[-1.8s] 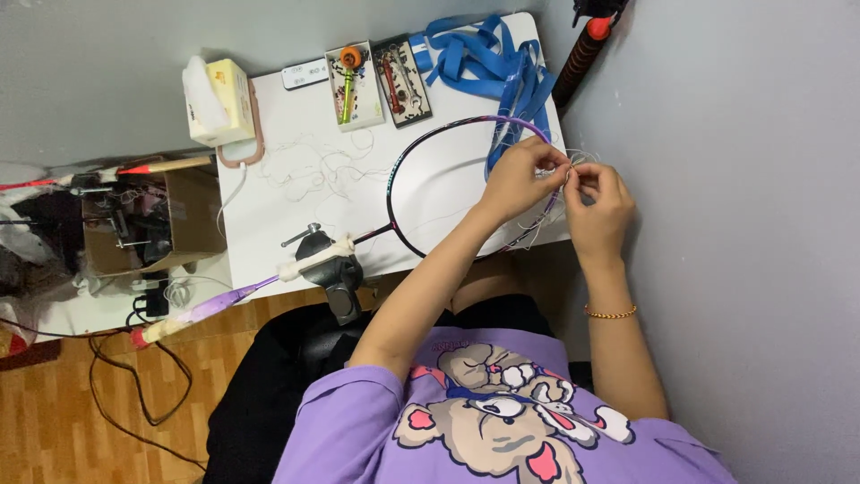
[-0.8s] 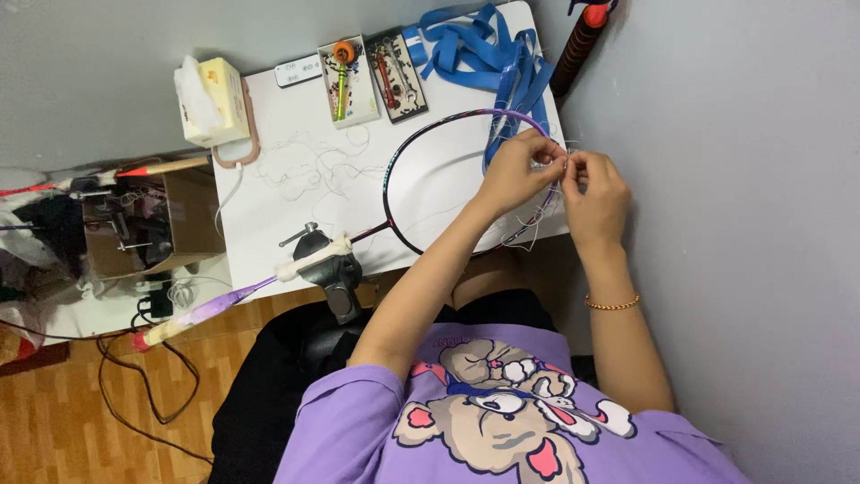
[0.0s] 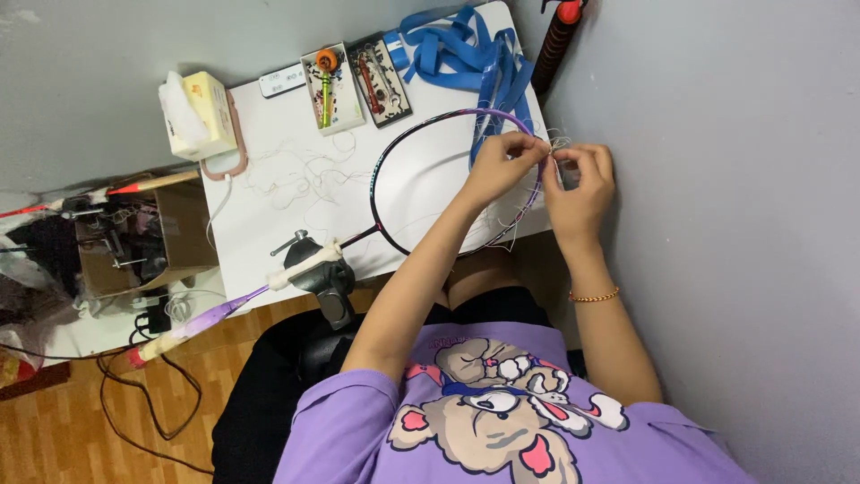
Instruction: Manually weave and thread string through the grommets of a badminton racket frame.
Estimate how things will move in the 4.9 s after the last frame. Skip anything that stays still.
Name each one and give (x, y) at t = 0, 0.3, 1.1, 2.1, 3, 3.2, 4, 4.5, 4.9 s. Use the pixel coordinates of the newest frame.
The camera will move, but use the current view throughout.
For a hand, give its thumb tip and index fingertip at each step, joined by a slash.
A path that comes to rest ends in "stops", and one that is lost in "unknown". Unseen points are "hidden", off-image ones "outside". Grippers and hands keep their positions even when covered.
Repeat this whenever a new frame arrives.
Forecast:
thin white racket string: (552, 148) (551, 149) (547, 145) (551, 144) (540, 143) (533, 131) (540, 139) stops
left hand: (542, 151)/(544, 149) (538, 148)/(544, 148) (535, 139)/(543, 146) (536, 142)/(546, 147) (519, 125)/(529, 132) (518, 122)/(526, 123) (527, 133)/(536, 135) (531, 131)/(537, 131) (533, 136)/(538, 134)
right hand: (549, 161)/(559, 158) (552, 155)/(559, 156) (551, 151)/(556, 146) (565, 149)/(562, 151) (579, 149)/(579, 151) (563, 158)/(588, 130) (549, 150)/(556, 150) (543, 143)/(548, 145) (544, 138)/(551, 138)

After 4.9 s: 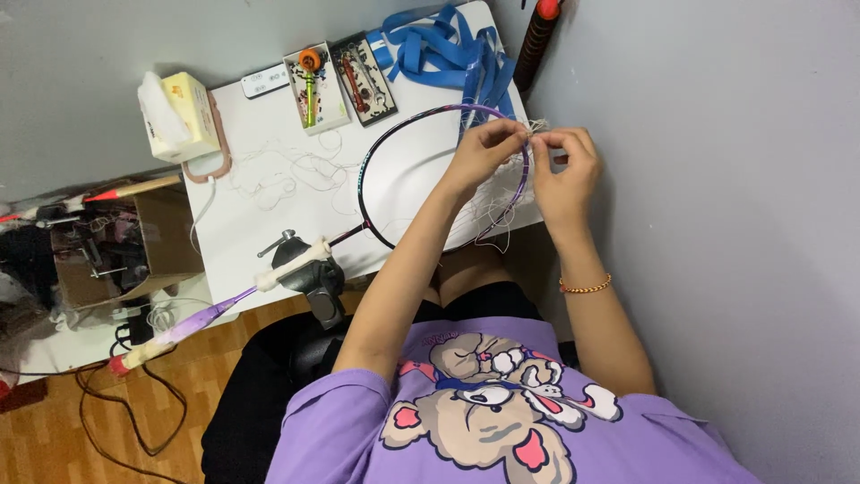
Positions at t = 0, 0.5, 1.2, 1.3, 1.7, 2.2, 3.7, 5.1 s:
thin white racket string: (531, 134) (525, 130) (537, 184) (541, 188) (535, 169) (507, 135) (513, 123) (485, 137)
left hand: (522, 138)/(527, 136) (507, 121)/(520, 125) (511, 115)/(516, 120) (511, 114)/(521, 115) (503, 65)/(496, 7) (495, 98)/(481, 34) (485, 120)/(480, 95) (488, 126)/(467, 99)
right hand: (534, 139)/(540, 139) (538, 143)/(554, 116) (568, 215)/(555, 213) (571, 224)/(557, 222) (568, 221)/(555, 220) (558, 137)/(562, 121) (616, 112)/(614, 107) (551, 140)/(549, 121)

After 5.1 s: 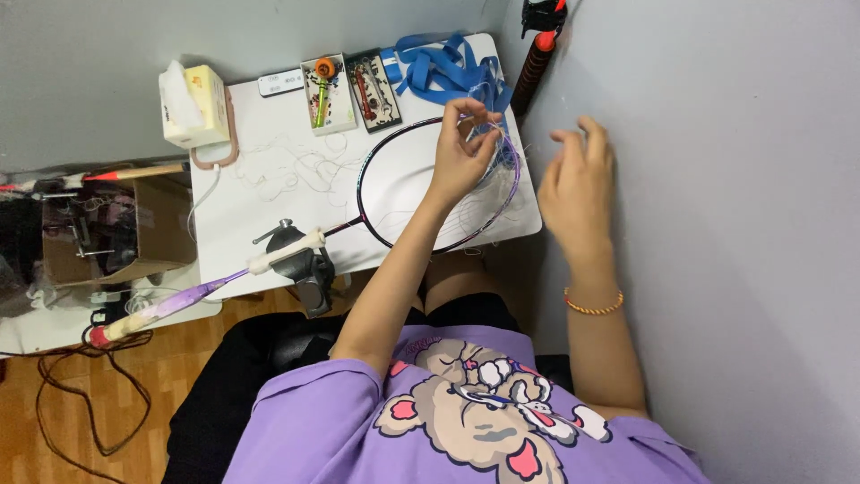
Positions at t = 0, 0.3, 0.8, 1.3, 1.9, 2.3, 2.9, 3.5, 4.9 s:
left hand: (498, 136)/(481, 108) (500, 144)/(486, 115) (501, 146)/(483, 115) (500, 142)/(481, 116) (500, 145)/(476, 130) (495, 141)/(472, 128) (495, 140)/(473, 127) (497, 142)/(476, 129) (505, 152)/(483, 138)
right hand: (559, 149)/(557, 132) (509, 140)/(514, 128) (516, 144)/(520, 140) (514, 146)/(520, 143) (509, 145)/(509, 143) (515, 145)/(515, 142) (512, 141)/(517, 141) (507, 142)/(509, 140) (511, 152)/(516, 143)

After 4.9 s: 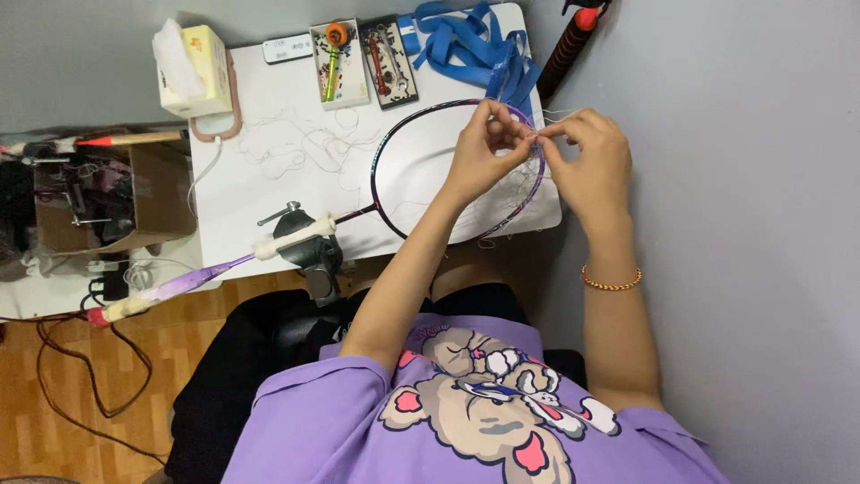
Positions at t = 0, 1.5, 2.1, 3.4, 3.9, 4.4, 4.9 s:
thin white racket string: (536, 136) (550, 145) (547, 150) (550, 161) (549, 164) (560, 153) (560, 146)
left hand: (531, 141)/(509, 125) (543, 152)/(529, 140) (536, 156)/(521, 141) (539, 165)/(527, 148) (543, 166)/(529, 151) (541, 162)/(529, 150) (541, 159)/(526, 149)
right hand: (539, 142)/(545, 133) (558, 143)/(556, 145) (561, 147)/(560, 139) (556, 152)/(560, 149) (551, 172)/(552, 157) (575, 138)/(587, 145) (590, 124)/(585, 132)

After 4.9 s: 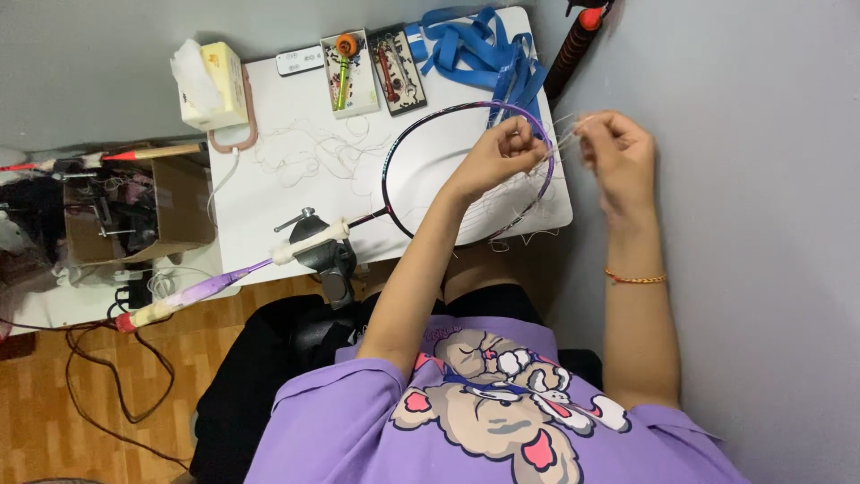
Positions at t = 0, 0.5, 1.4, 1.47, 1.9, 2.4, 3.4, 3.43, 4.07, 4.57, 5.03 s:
thin white racket string: (559, 144) (557, 147) (546, 151) (548, 152) (550, 144) (543, 139) (543, 143) (541, 143) (539, 138) (560, 106) (546, 130)
left hand: (541, 158)/(525, 148) (537, 156)/(519, 148) (533, 151)/(510, 151) (532, 149)/(508, 150) (530, 145)/(505, 147) (526, 136)/(517, 136) (525, 143)/(512, 143) (524, 142)/(512, 143) (509, 132)/(495, 143) (514, 120)/(511, 117) (517, 168)/(511, 119)
right hand: (588, 122)/(584, 130) (608, 128)/(599, 143) (583, 133)/(561, 149) (585, 132)/(566, 150) (585, 132)/(579, 144) (547, 142)/(573, 122) (587, 130)/(594, 124) (591, 128)/(598, 119) (646, 93)/(650, 95) (691, 26)/(683, 20) unknown

